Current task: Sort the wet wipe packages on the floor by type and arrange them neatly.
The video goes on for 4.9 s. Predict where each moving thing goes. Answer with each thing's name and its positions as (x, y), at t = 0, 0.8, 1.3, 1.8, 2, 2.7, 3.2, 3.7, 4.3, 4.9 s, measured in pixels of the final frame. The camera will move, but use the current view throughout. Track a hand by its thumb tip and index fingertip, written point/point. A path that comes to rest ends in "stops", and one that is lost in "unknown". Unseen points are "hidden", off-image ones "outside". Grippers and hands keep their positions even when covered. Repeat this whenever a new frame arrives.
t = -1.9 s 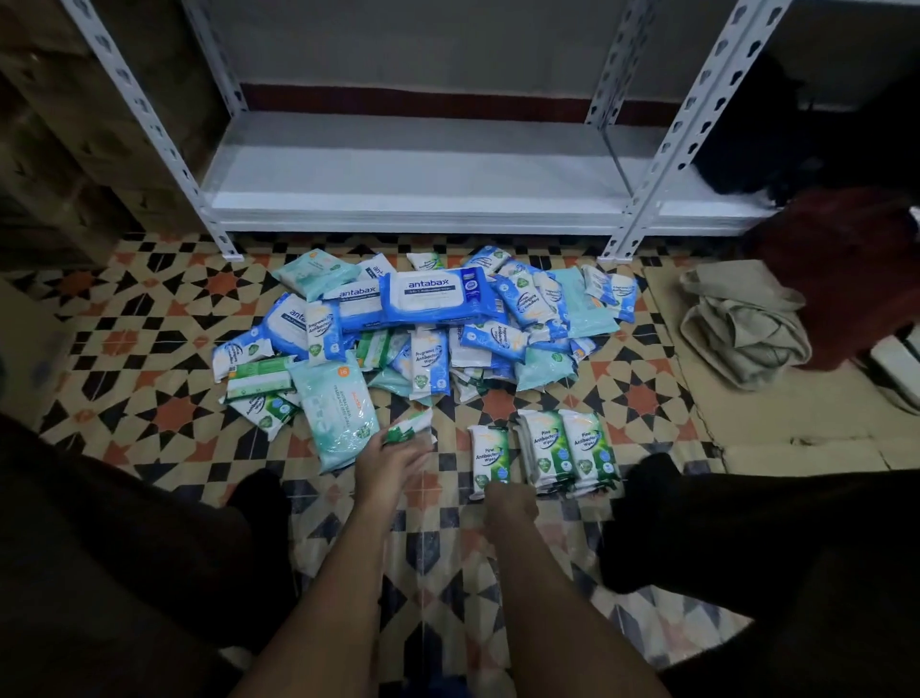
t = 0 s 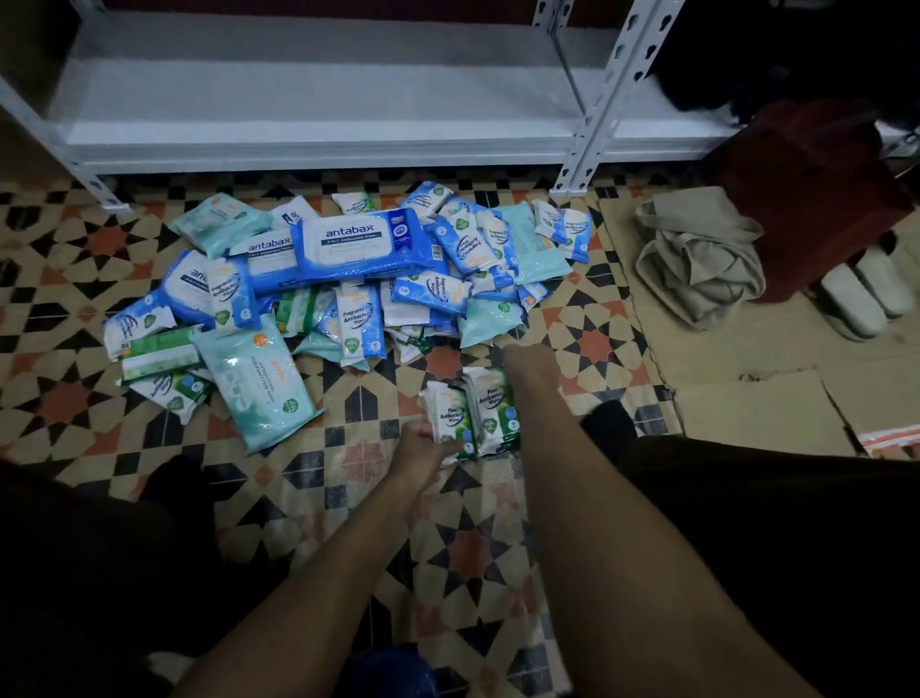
green and white wipe pack: (160, 354) (160, 354) (160, 354) (160, 354) (160, 354) (160, 353) (158, 360) (170, 299) (357, 326) (462, 363)
green and white wipe pack: (172, 391) (172, 391) (172, 391) (172, 391) (172, 391) (172, 391) (173, 391) (161, 382) (154, 357) (347, 400)
left hand: (465, 447)/(445, 438) (453, 445)/(425, 393) (464, 449)/(430, 393) (348, 397)/(345, 386) (291, 380)/(297, 375) (177, 398)/(178, 402) (192, 397)/(186, 408) (200, 398)/(191, 410) (159, 369)/(135, 380) (365, 404)/(327, 366)
right hand: (506, 355)/(522, 364) (476, 396)/(536, 395) (476, 399)/(543, 395) (436, 324)/(430, 321) (380, 342)/(369, 342) (201, 358)/(184, 339) (193, 354)/(168, 322) (170, 332)/(169, 340) (354, 348)/(339, 340) (453, 379)/(473, 364)

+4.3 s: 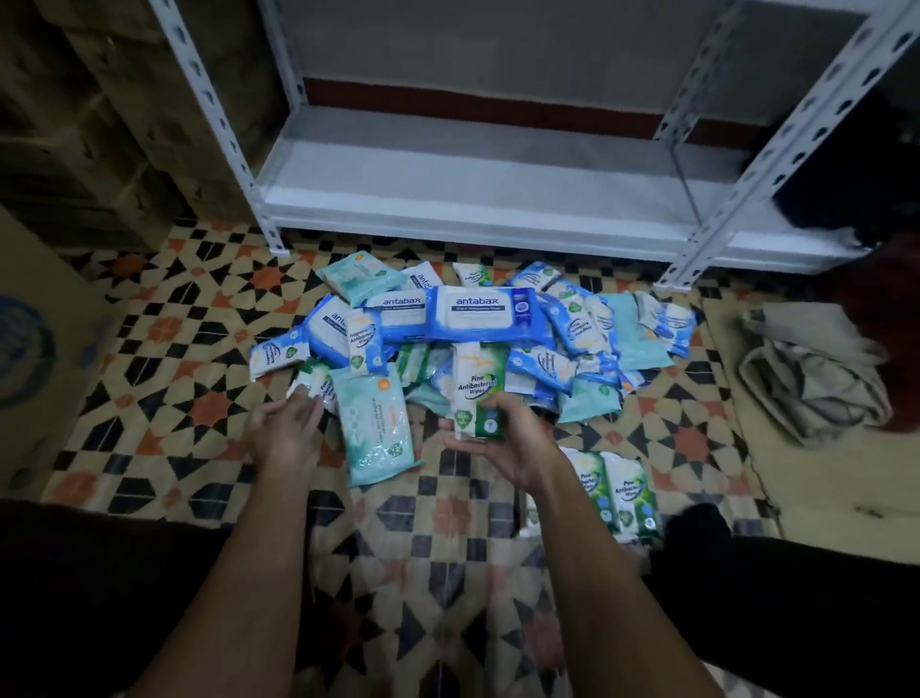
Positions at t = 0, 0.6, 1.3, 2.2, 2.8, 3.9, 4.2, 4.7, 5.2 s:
green and white wipe pack: (479, 389) (565, 439) (542, 485) (540, 485) (541, 484) (531, 493) stops
green and white wipe pack: (309, 387) (458, 455) (490, 482) (496, 490) stops
left hand: (308, 397)/(291, 404) (473, 462)/(445, 420) (486, 510)/(470, 456) (489, 541)/(496, 484) (498, 544)/(501, 490) (460, 410)/(453, 402) (455, 377)/(456, 371) (423, 374)/(421, 378) (408, 393)/(410, 390)
right hand: (478, 409)/(462, 398) (558, 454)/(576, 442) (570, 494)/(579, 486) (533, 495)/(552, 469) (538, 494)/(549, 469) (547, 383)/(564, 380) (559, 374)/(573, 376) (521, 400)/(511, 403) (529, 392)/(526, 391)

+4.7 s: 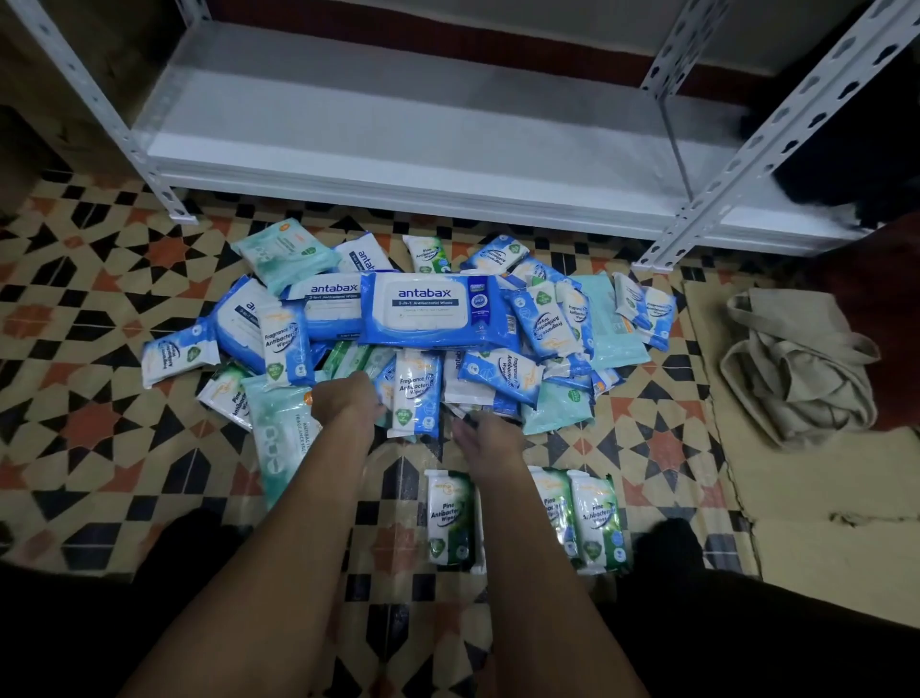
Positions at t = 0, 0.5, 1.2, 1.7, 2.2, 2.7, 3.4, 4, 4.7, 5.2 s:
green and white wipe pack: hidden (465, 410) (468, 442) (503, 452) (502, 464) (471, 456) (492, 453) (492, 457) (500, 484) (487, 496)
green and white wipe pack: (344, 361) (344, 361) (349, 358) (349, 361) (342, 369) (343, 368) (344, 366) (348, 370) (340, 444) (363, 480)
left hand: (360, 381)/(359, 384) (341, 406)/(345, 400) (334, 391)/(334, 383) (339, 392)/(339, 378) (342, 396)/(335, 402) (332, 411)/(330, 405) (332, 414)/(334, 405) (337, 407)/(337, 406) (278, 454)/(275, 443) (325, 442)/(334, 466)
right hand: (478, 411)/(466, 413) (487, 404)/(483, 404) (496, 468)/(493, 474) (517, 473)/(519, 475) (499, 470)/(493, 467) (437, 482)/(490, 446) (477, 470)/(495, 464) (481, 470)/(519, 460) (540, 458)/(554, 469) (464, 496)/(486, 470)

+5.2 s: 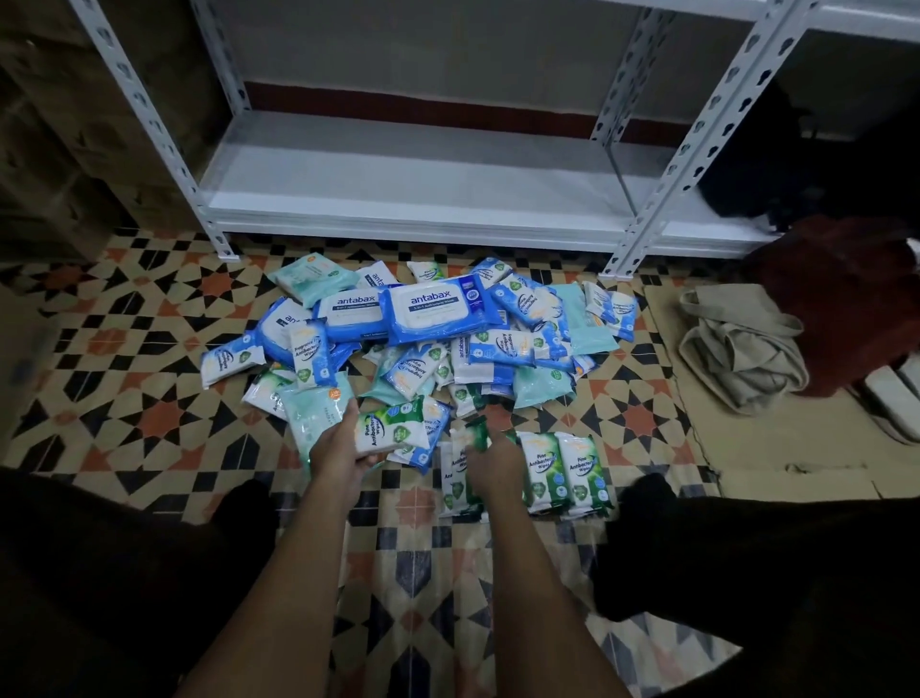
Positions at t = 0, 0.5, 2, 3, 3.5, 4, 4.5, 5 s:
green and white wipe pack: (489, 443) (495, 456) (499, 466) stops
green and white wipe pack: (391, 429) (412, 460) (459, 474) stops
small blue and white wipe pack: (423, 439) (423, 439) (424, 426) (364, 374) (354, 379) stops
green and white wipe pack: (267, 394) (267, 394) (267, 394) (267, 394) (267, 394) (267, 387) (237, 375) (293, 397)
green and white wipe pack: hidden (466, 397) (466, 397) (466, 397) (466, 397) (460, 394) (455, 396) (449, 385)
left hand: (360, 404)/(367, 424) (397, 453)/(385, 439) (447, 448)/(427, 441) (365, 390)/(350, 390) (298, 386)/(297, 373) (285, 384)/(251, 412) (230, 371)/(212, 388) (274, 387)/(268, 394)
right hand: (471, 447)/(487, 430) (496, 454)/(485, 447) (490, 445)/(487, 432) (453, 469)/(454, 437) (464, 422)/(463, 415) (459, 403)/(472, 405) (451, 400)/(483, 397) (436, 391)/(487, 394)

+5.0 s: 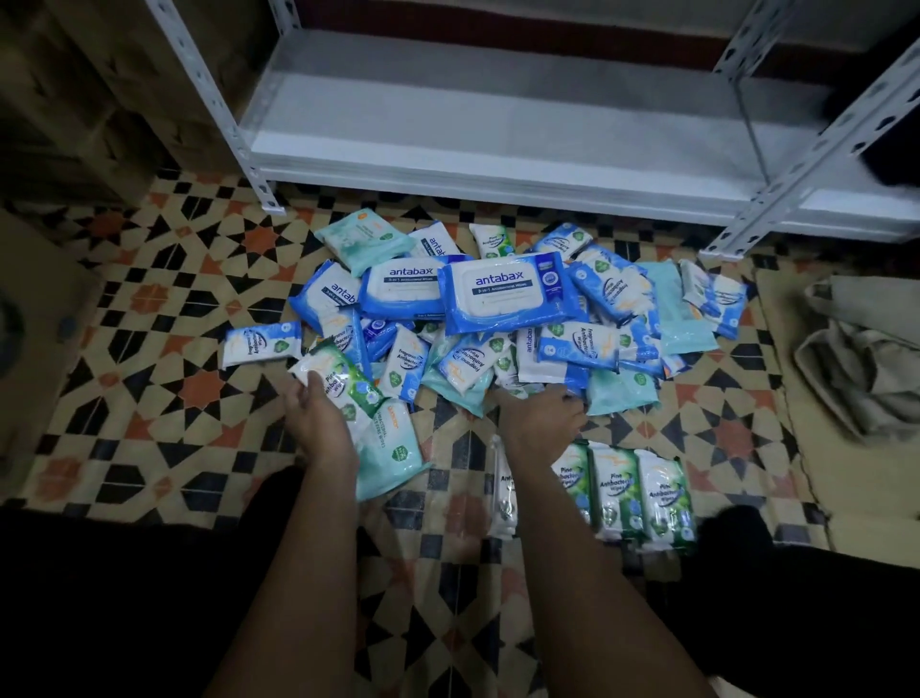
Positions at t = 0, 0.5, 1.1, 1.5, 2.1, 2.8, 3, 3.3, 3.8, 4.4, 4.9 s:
green and white wipe pack: (336, 383) (404, 426) (469, 486) (464, 479) (457, 477) hidden hidden hidden hidden hidden hidden
green and white wipe pack: (512, 383) (532, 427) (534, 441) (533, 446) (502, 462) (460, 489) (463, 485) (463, 481) stops
left hand: (316, 372)/(310, 376) (411, 437)/(384, 404) (464, 516)/(450, 460) (459, 514)/(455, 458) (438, 516)/(447, 457) (424, 493)/(441, 482) (461, 492)/(452, 463) (464, 489)/(444, 461) (471, 494)/(457, 472) (429, 452)/(416, 443) (381, 473)/(355, 445)
right hand: (497, 390)/(556, 397) (509, 469)/(552, 442) (532, 456)/(546, 460) (527, 471)/(547, 454) (500, 489)/(522, 472) (490, 486)/(494, 481) (512, 478)/(516, 456) (512, 496)/(523, 456) (515, 498)/(524, 455) (503, 476)/(517, 445) (406, 488)/(407, 457)

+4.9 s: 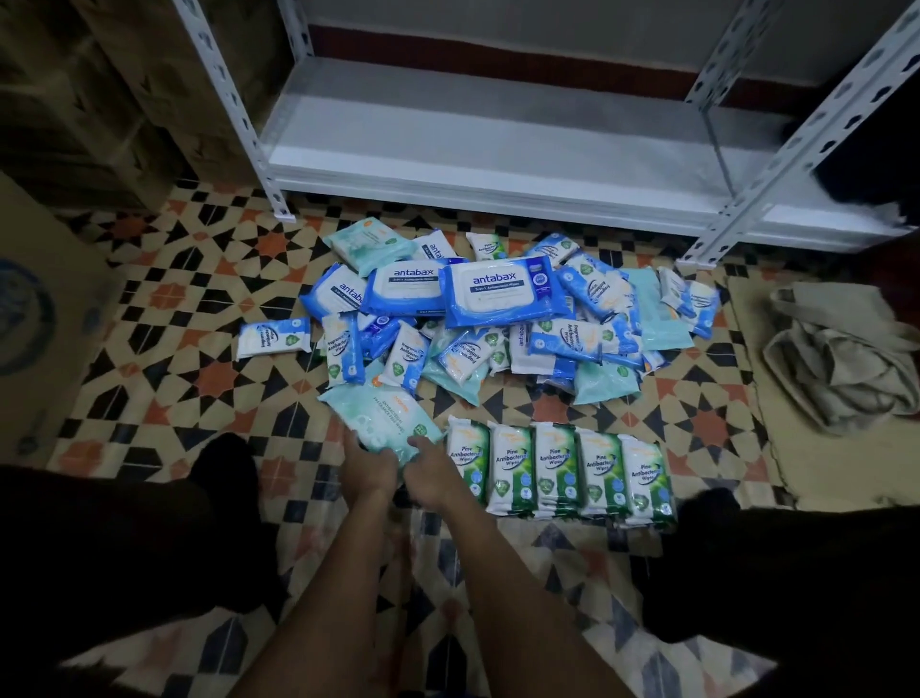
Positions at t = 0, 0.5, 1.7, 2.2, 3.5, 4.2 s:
large teal wipe pack: (381, 419) (369, 405) (369, 398) (377, 402) (347, 381) (347, 381)
green and white wipe pack: hidden hidden (367, 361) (372, 359) (403, 379) (430, 403)
left hand: (384, 454)/(360, 430) (366, 440)/(357, 418) (342, 345)/(328, 339) (357, 349)/(325, 330) (391, 403)/(393, 388) (428, 419)/(422, 408)
right hand: (408, 464)/(409, 438) (402, 460)/(391, 432) (380, 449)/(389, 418) (379, 445)/(388, 420) (500, 377)/(492, 376) (495, 356)/(490, 366)

